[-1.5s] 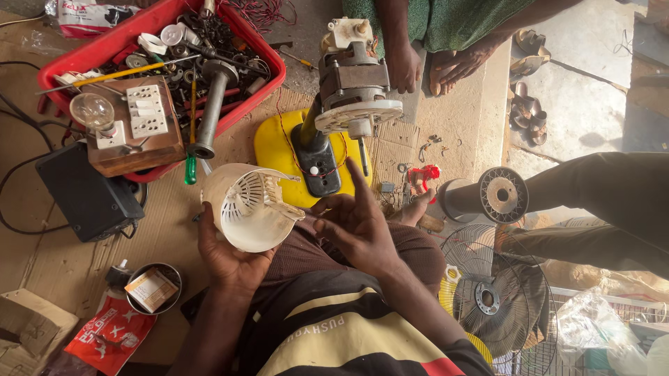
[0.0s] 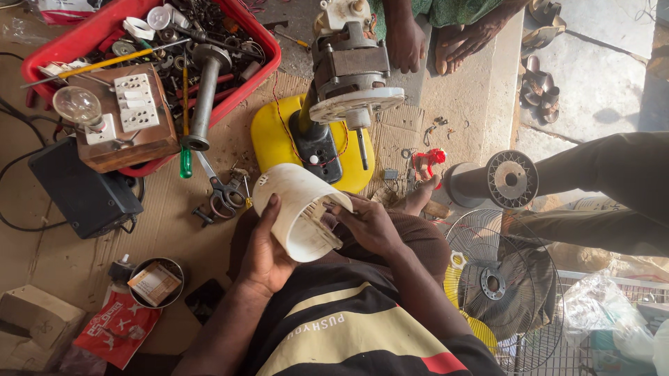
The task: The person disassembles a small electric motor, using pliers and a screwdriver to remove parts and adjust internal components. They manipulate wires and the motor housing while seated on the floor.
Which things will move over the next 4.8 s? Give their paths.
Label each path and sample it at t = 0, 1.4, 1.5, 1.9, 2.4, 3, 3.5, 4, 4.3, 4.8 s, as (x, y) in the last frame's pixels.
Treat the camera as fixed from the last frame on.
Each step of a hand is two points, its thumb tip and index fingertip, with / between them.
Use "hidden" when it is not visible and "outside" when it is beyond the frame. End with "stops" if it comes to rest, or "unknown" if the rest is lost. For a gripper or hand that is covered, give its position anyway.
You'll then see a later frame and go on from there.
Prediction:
cream plastic motor cover: (301, 212) (423, 152) (445, 137) (457, 125) (453, 130) (470, 120) (459, 132) (463, 128) stops
fan motor on yellow-based stand: (340, 99) (340, 99) (340, 99) (324, 104) (313, 103) (293, 104) (292, 128) (339, 108) (332, 97) (332, 97)
wooden socket board with bulb: (123, 118) (123, 118) (123, 118) (123, 118) (123, 118) (123, 118) (123, 118) (123, 118) (123, 118) (91, 137)
left hand: (273, 202)/(292, 192) (304, 183)/(311, 170) (324, 172)/(332, 156) (337, 158)/(343, 154) (332, 173)/(336, 168) (304, 194)/(316, 186) (283, 224)/(298, 221) (351, 217)/(355, 201) (266, 217)/(263, 208) (136, 157)/(140, 167)
right hand: (334, 210)/(327, 201) (443, 174)/(429, 179) (460, 159)/(441, 166) (464, 142)/(446, 149) (459, 139)/(445, 143) (477, 135)/(467, 140) (462, 151)/(455, 160) (453, 177)/(452, 176) (428, 173)/(434, 170) (400, 197)/(403, 184)

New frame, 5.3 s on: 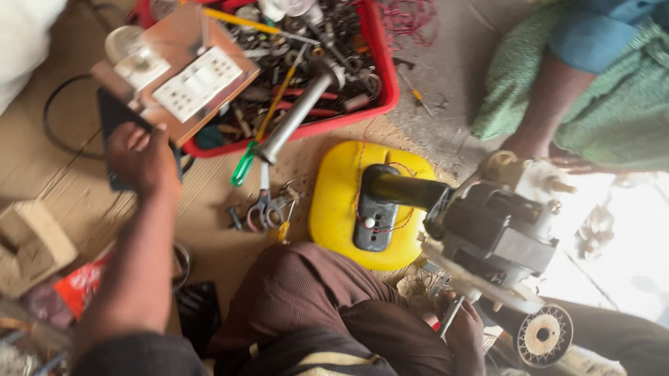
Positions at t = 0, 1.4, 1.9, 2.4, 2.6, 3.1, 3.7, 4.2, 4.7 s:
fan motor on yellow-based stand: (460, 214) (460, 214) (460, 214) (460, 214) (460, 214) (460, 214) (445, 247) (435, 242) (433, 230)
wooden socket board with bulb: (178, 75) (149, 61) stops
red-handled pliers: (308, 102) (309, 95) (301, 93) (231, 97) (208, 165) (379, 375) outside outside outside
left hand: (160, 119)/(156, 122) (310, 123)/(309, 113) (301, 108)/(298, 102) (174, 121)/(191, 118) (163, 206)/(177, 196) outside (415, 296)/(424, 298) (408, 286)/(411, 284) (407, 275)/(412, 271)
right hand: (456, 293)/(450, 287) (445, 308)/(438, 305) (451, 304)/(443, 302) (449, 295)/(439, 290) (425, 293)/(418, 281) (387, 347)/(369, 329) outside outside outside/(441, 372)

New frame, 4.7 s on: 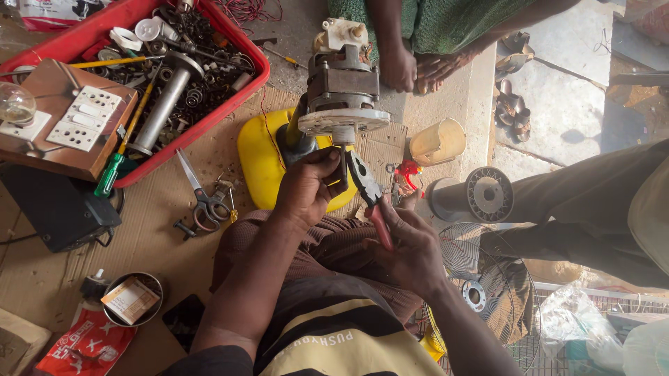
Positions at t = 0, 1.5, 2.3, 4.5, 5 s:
fan motor on yellow-based stand: (329, 115) (301, 124) (305, 115) hidden (312, 149)
red-handled pliers: (371, 201) (382, 264) stops
left hand: (333, 157)/(336, 153) (330, 204)/(339, 208) (307, 110)/(312, 124) unknown
right hand: (367, 249)/(382, 197) (446, 179)/(443, 177) (395, 175)/(391, 174) (361, 123)/(355, 124) (309, 174)/(312, 154)

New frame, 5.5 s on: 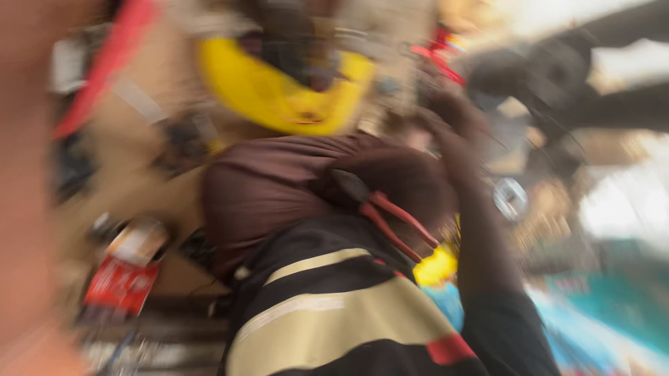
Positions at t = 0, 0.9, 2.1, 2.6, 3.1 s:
fan motor on yellow-based stand: (287, 57) (314, 30) stops
green-handled screwdriver with yellow shaft: hidden outside (288, 91) (342, 177) (290, 222)
left hand: (181, 22)/(160, 32) (34, 164)/outside (301, 237)/(310, 226) (191, 234)/(168, 202) (182, 245)/(160, 216)
right hand: (422, 121)/(428, 117) (379, 122)/(379, 119) (272, 231)/(285, 197) (477, 161)/(465, 139) (459, 191)/(440, 167)

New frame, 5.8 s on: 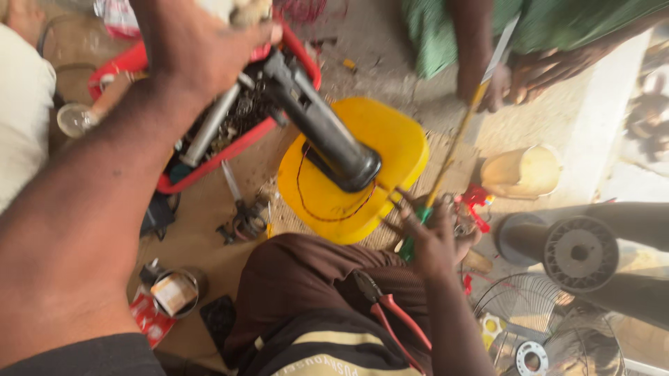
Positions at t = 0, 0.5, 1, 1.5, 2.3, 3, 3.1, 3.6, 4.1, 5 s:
fan motor on yellow-based stand: (308, 110) (306, 127) (317, 126) (316, 123) (316, 129) (315, 129) (315, 129) (314, 131) (315, 127) (318, 126)
green-handled screwdriver with yellow shaft: (455, 146) (394, 177) (365, 162) (358, 161) (357, 162) (356, 162) (355, 162) (348, 162) (356, 164) (364, 156)
left hand: (275, 34)/outside (282, 50)/outside (292, 49)/outside (285, 47)/outside (285, 47)/outside (280, 50)/outside (282, 49)/outside (288, 51)/outside (286, 47)/outside (299, 44)/outside
right hand: (406, 215)/(417, 199) (418, 266)/(428, 236) (407, 250)/(404, 229) (403, 242)/(396, 223) (405, 242)/(396, 224) (407, 236)/(395, 221) (407, 234)/(394, 222) (390, 234)/(374, 242) (412, 230)/(384, 230) (405, 222)/(393, 224)

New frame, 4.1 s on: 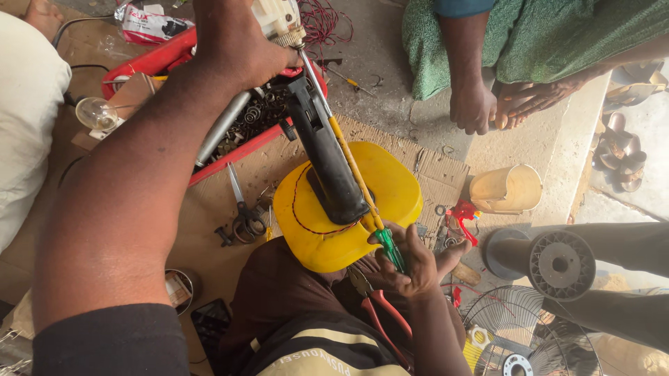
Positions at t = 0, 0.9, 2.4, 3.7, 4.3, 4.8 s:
fan motor on yellow-based stand: (316, 131) (319, 129) (326, 123) (326, 131) (332, 137) (326, 140)
green-handled screwdriver with yellow shaft: (352, 167) (360, 161) (380, 168) (372, 156) (428, 268) hidden
left hand: (295, 55)/(268, 3) (309, 52)/outside (319, 50)/outside (327, 67)/outside (331, 63)/(337, 8) (322, 65)/(343, 5)
right hand: (404, 229)/(377, 230) (397, 223)/(385, 226) (391, 187)/(381, 195) (372, 183)/(387, 178) (423, 239)/(423, 235) (363, 82)/(346, 80)

